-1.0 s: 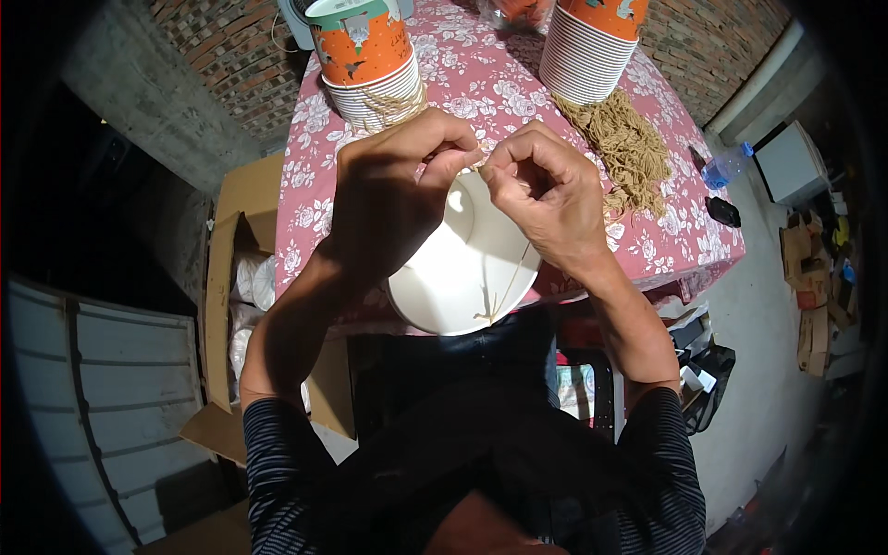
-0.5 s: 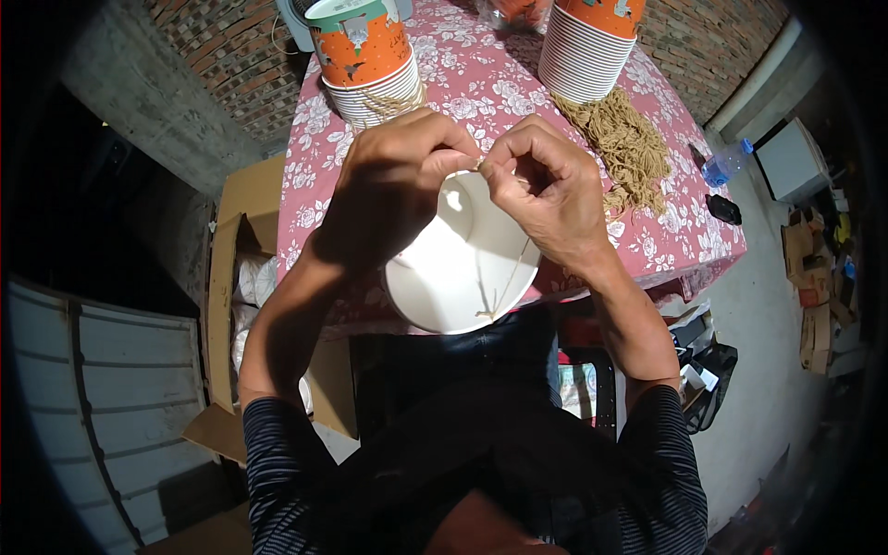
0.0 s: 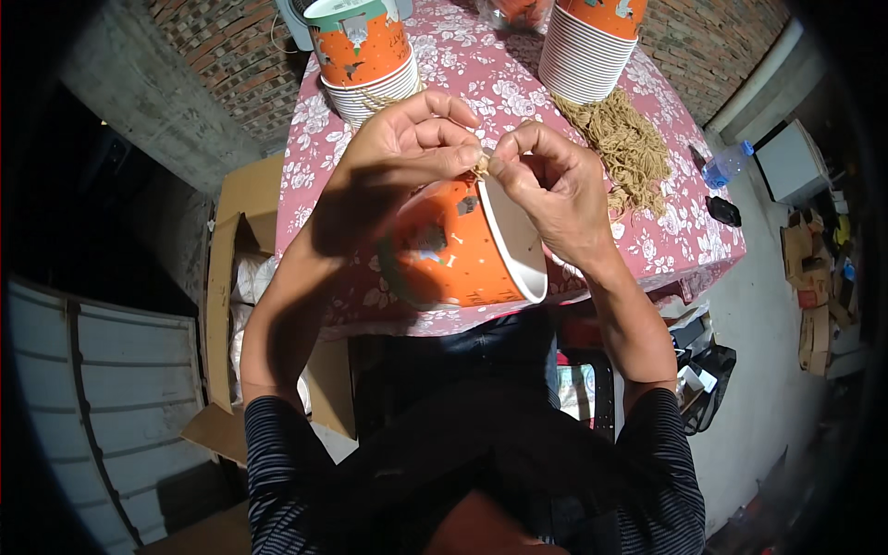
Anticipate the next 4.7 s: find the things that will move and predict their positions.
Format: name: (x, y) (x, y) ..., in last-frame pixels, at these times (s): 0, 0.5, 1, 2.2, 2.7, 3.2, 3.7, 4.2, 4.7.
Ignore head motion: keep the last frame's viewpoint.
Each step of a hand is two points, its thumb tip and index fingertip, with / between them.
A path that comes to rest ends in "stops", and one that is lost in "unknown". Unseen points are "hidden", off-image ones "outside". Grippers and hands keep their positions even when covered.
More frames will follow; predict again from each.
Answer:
orange paper bucket: (461, 244) (460, 247) (448, 255) (425, 265) (443, 249) (441, 269) (464, 217) (470, 176) (403, 160)
tan twine string: (483, 165) (488, 155) (466, 164) (435, 153) (459, 151) (470, 157) (498, 126) (499, 187) hidden
left hand: (473, 153)/(476, 129) (472, 143)/(465, 127) (459, 145)/(452, 132) (413, 146)/(421, 135) (416, 169)/(422, 136) (427, 175)/(440, 165) (409, 199)/(404, 200) (446, 248)/(459, 224) (368, 171)/(361, 156)
right hand: (494, 169)/(496, 166) (493, 164)/(499, 145) (481, 154)/(490, 151) (453, 142)/(455, 150) (478, 122)/(476, 133) (481, 126)/(480, 112) (549, 82)/(548, 60) (535, 74)/(530, 59) (525, 132)/(513, 112)

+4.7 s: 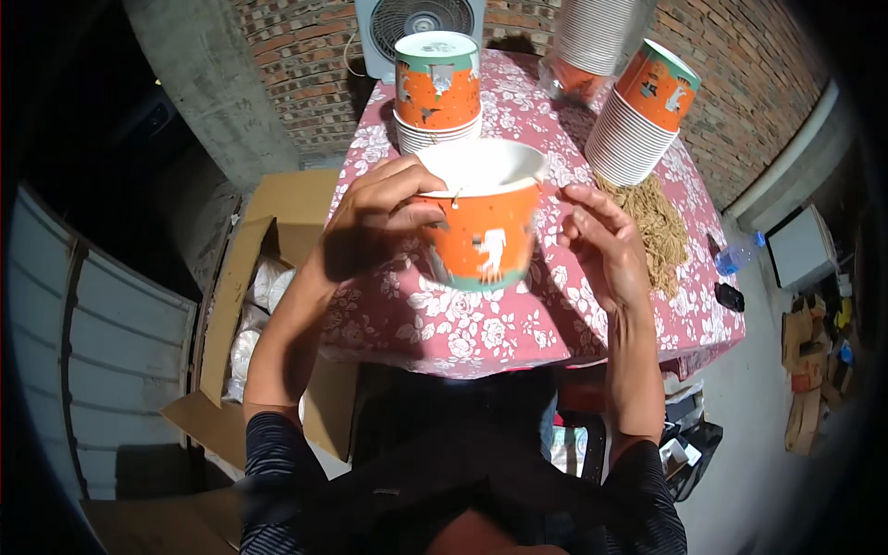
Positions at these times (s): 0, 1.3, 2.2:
orange paper bucket: (479, 215) (431, 41) (421, 66)
left hand: (439, 216)/(436, 201) outside (487, 53)/(496, 44)
right hand: (578, 210)/(569, 189) outside/(471, 11) (646, 34)/(651, 23)

